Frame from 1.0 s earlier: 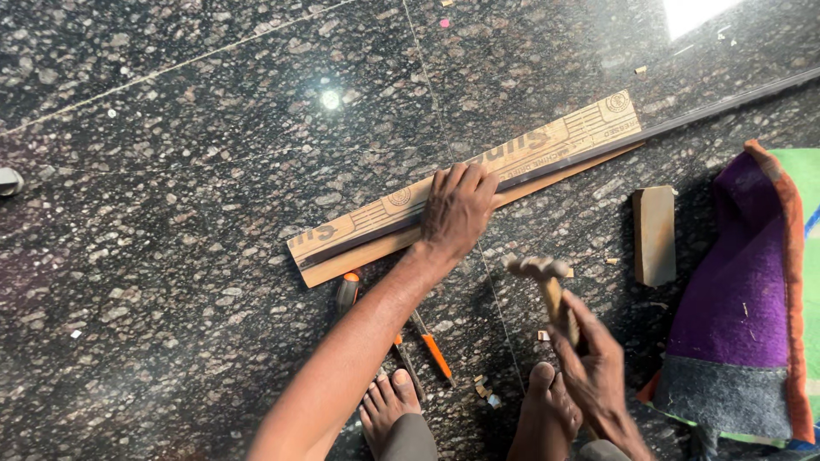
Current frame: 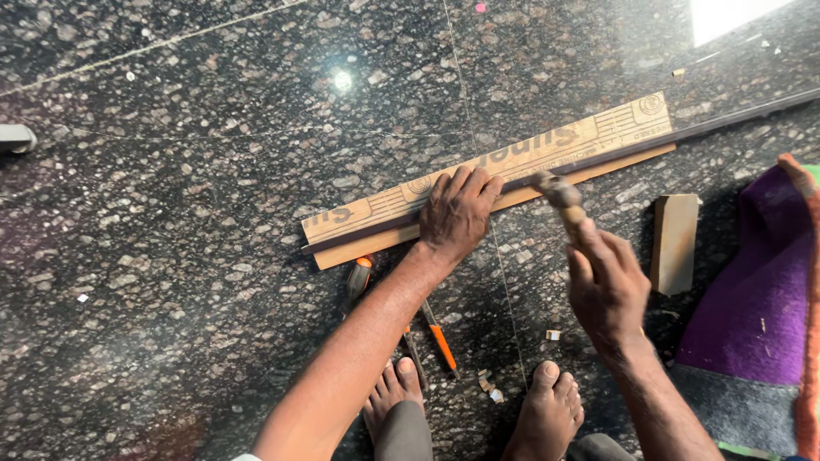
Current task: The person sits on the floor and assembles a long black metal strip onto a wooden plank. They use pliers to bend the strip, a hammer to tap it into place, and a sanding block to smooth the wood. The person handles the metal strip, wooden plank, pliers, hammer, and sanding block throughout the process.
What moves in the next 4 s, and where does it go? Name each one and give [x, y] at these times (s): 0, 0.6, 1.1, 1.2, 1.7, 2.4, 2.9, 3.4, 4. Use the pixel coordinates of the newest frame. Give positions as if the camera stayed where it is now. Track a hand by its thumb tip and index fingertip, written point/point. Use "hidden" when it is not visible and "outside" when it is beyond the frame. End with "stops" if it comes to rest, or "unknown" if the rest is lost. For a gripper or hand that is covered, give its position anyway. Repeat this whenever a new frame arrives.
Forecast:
ball-peen hammer with wooden handle: [579, 233] [572, 233] [620, 227] [609, 221] [618, 223] [540, 343] stops
left hand: [488, 191]/[495, 178] [489, 193]/[494, 183] [493, 196]/[494, 184] [493, 196]/[493, 184] [493, 197]/[494, 183] [492, 201]/[493, 179] [425, 252]/[405, 216] [365, 262]/[352, 241] [322, 268]/[308, 243]
right hand: [571, 248]/[581, 216] [570, 255]/[581, 224] [609, 246]/[630, 219] [600, 243]/[620, 216] [610, 249]/[629, 220] [545, 352]/[543, 329] stops

